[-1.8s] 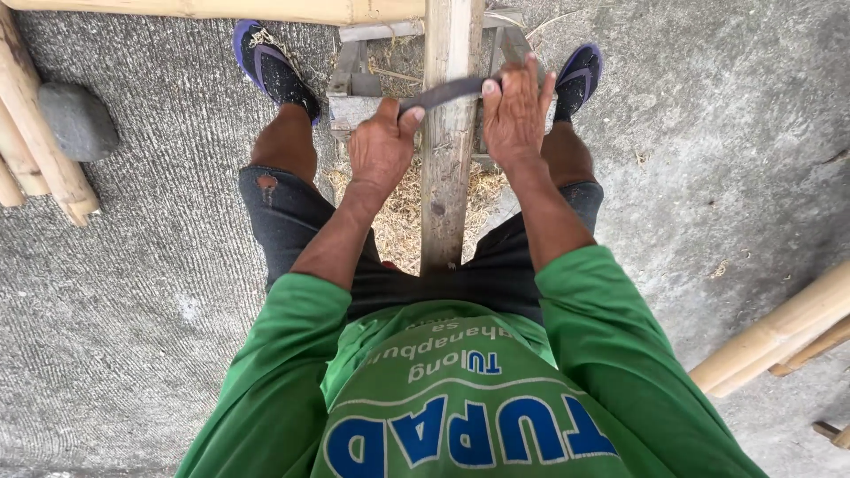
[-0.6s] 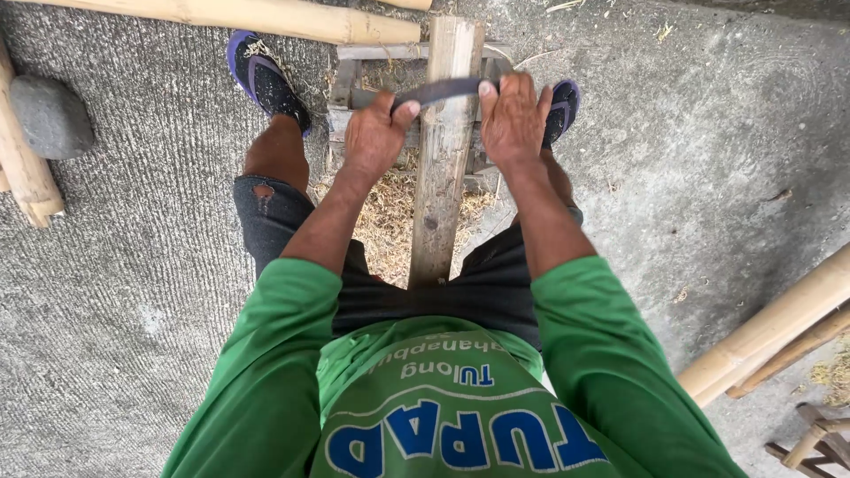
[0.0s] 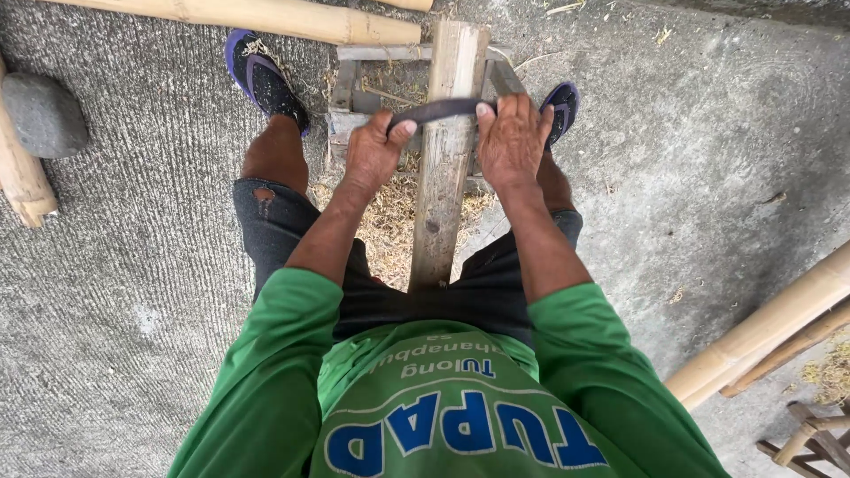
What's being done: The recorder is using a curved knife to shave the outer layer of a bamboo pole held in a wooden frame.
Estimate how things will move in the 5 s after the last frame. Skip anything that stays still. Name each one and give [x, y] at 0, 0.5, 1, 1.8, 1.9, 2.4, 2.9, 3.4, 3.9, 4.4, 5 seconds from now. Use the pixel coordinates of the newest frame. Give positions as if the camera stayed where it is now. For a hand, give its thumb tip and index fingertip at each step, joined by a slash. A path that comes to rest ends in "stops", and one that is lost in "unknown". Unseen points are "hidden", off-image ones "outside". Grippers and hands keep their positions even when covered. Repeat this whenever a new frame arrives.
curved knife: [433, 110] [430, 96] [449, 119] [461, 52] [464, 37] [460, 49] [463, 44] [468, 35] [475, 36] [466, 46] [462, 46]
left hand: [414, 119]/[406, 133] [410, 109]/[407, 119] [430, 132]/[426, 115] [431, 32]/[430, 38] [431, 8]/[435, 22] [429, 26]/[429, 36] outside [440, 4]/[439, 9] [443, 1]/[442, 13] [438, 19]/[433, 24] [436, 16]/[428, 27]
right hand: [483, 101]/[496, 112] [482, 82]/[498, 84] [522, 81]/[507, 95] [546, 21]/[547, 8] [555, 7]/[526, 21] [546, 15]/[540, 2] outside [529, 19]/[533, 4] [522, 25]/[532, 3] [531, 23]/[531, 9] [535, 19]/[536, 0]

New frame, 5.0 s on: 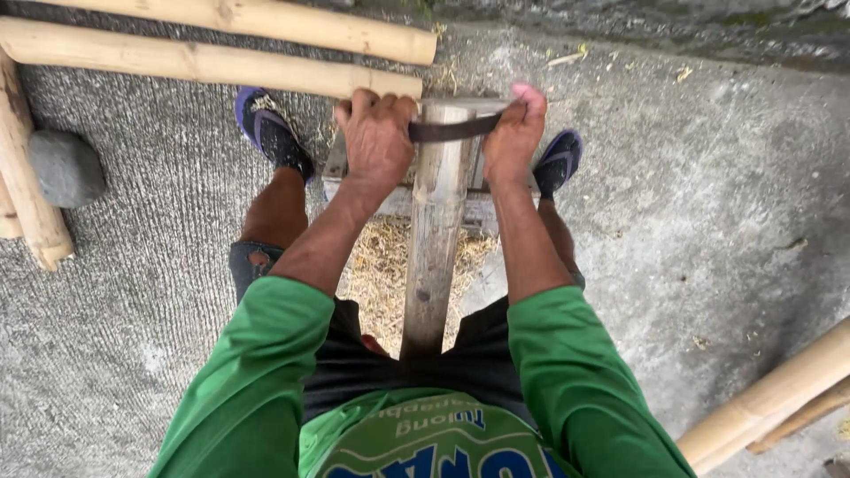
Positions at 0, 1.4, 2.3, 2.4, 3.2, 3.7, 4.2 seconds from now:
curved knife: [444, 131] [425, 155] [442, 171] [441, 174] [441, 170] [448, 158] [446, 174]
left hand: [415, 110]/[409, 119] [403, 178]/[399, 182] [416, 189]/[407, 193] [416, 192]/[407, 198] [417, 183]/[406, 189] [428, 174]/[417, 178] [426, 189]/[413, 195]
right hand: [515, 102]/[514, 87] [420, 322]/[435, 282] [491, 179]/[501, 148] [486, 162]/[488, 159] [485, 163]/[488, 160] [490, 148]/[494, 140] [490, 167]/[500, 152]

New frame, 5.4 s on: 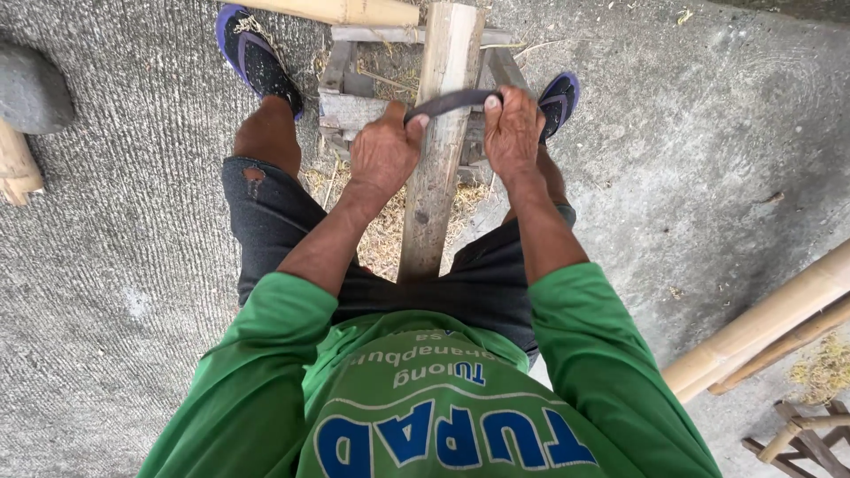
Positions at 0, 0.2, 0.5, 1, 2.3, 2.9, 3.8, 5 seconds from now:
curved knife: [445, 102] [445, 93] [433, 136] [439, 110] [428, 93] [429, 115] [442, 74] [241, 204]
left hand: [420, 114]/[404, 124] [415, 116]/[402, 127] [412, 141]/[391, 142] [411, 116]/[400, 124] [403, 130]/[402, 121] [407, 124]/[399, 114] [417, 88]/[402, 96] [255, 241]/[264, 251]
right hand: [492, 97]/[494, 99] [490, 85]/[497, 82] [480, 127]/[492, 121] [490, 102]/[500, 97] [472, 80]/[488, 80] [478, 96]/[487, 86] [490, 69]/[498, 71] [419, 153]/[447, 104]

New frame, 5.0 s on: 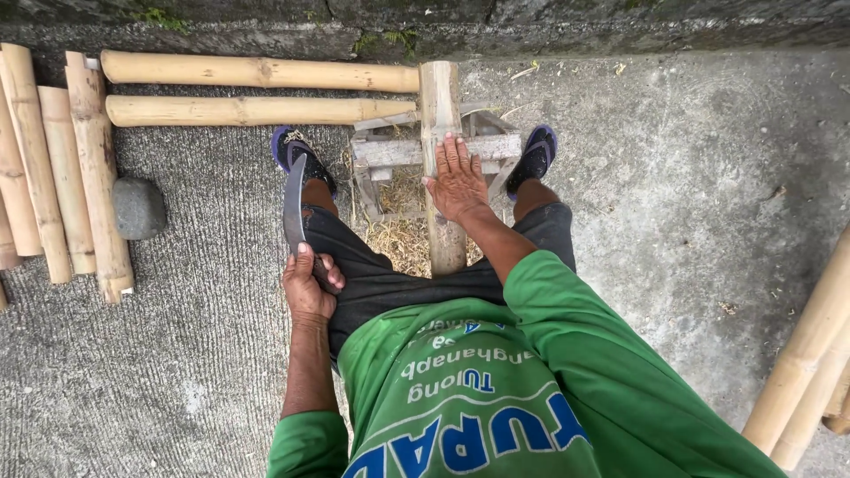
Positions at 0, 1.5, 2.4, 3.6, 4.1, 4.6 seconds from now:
curved knife: [294, 215] [331, 231] [394, 209] [403, 208] [403, 210] [382, 214]
weathered bamboo pole: [444, 167] [431, 188] [436, 191] [446, 188] stops
left hand: [303, 244]/[309, 255] [342, 258]/[343, 263] [400, 234]/[399, 239] [409, 236]/[407, 237] [406, 248]/[403, 240] [392, 244]/[391, 243]
right hand: [424, 176]/[440, 141] [426, 268]/[437, 250] [431, 263]/[429, 244] [428, 254]/[476, 228] [431, 260]/[476, 231] [434, 256]/[482, 226]

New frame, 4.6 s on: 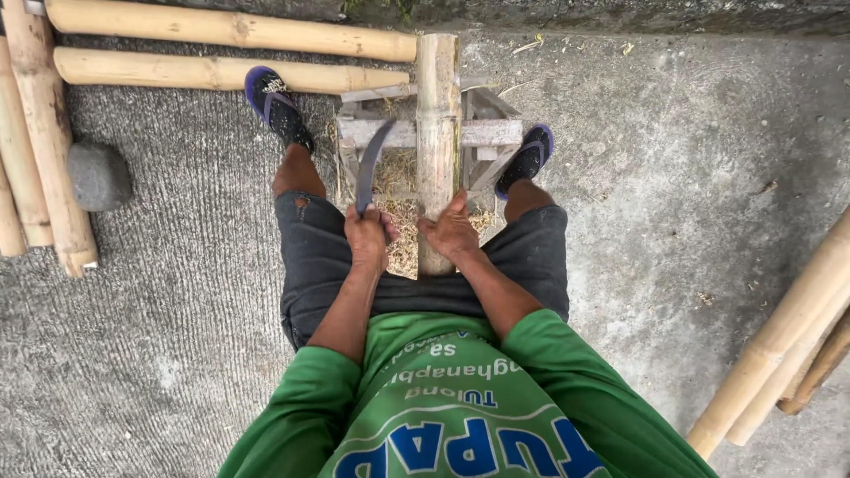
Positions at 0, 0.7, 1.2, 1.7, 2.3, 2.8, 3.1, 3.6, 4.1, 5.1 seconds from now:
curved knife: [367, 173] [434, 46] [430, 48] [439, 61] [436, 93] [428, 41] [433, 62] [431, 70] [431, 58] [434, 54]
weathered bamboo pole: [438, 153] [446, 128] stops
left hand: [377, 204]/[376, 203] [419, 58]/[408, 73] [425, 57]/[410, 66] [426, 72]/[410, 80] [424, 101]/[412, 111] [423, 50]/[410, 61] [420, 72]/[408, 83] [418, 79]/[407, 93] [417, 72]/[409, 82] [419, 67]/[405, 68]
right hand: [420, 219]/[472, 189] [475, 38]/[476, 28] [479, 41]/[481, 46] [479, 56]/[483, 50] [476, 85]/[482, 84] [479, 32]/[483, 37] [477, 58]/[484, 55] [473, 69]/[476, 69] [474, 53]/[481, 54] unknown

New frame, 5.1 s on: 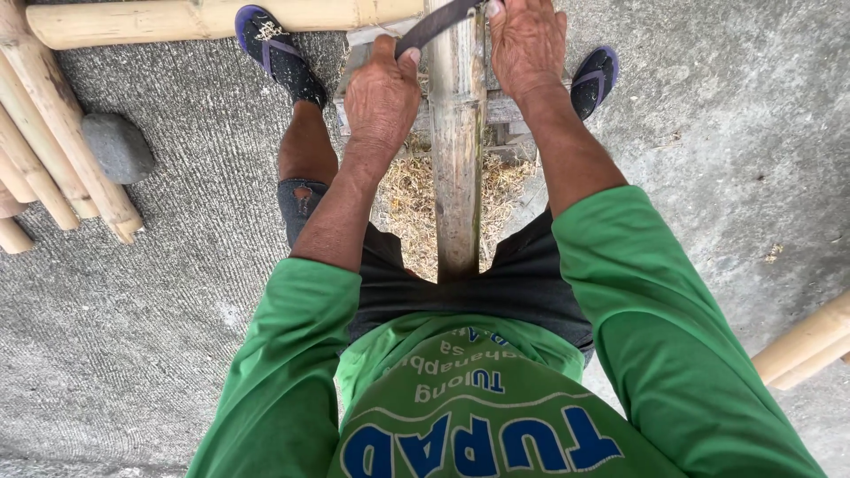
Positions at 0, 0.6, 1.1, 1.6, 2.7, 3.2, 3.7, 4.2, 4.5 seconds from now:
curved knife: [434, 23] [440, 32] [443, 35] [442, 28] [434, 72] [442, 22] [446, 12] outside [432, 38]
left hand: [413, 49]/[394, 49] [410, 63]/[395, 75] [413, 41]/[397, 43] [413, 50]/[399, 56] [406, 98]/[397, 100] [410, 46]/[397, 56] [412, 30]/[400, 45] [405, 20]/[387, 33] [404, 51]/[390, 63]

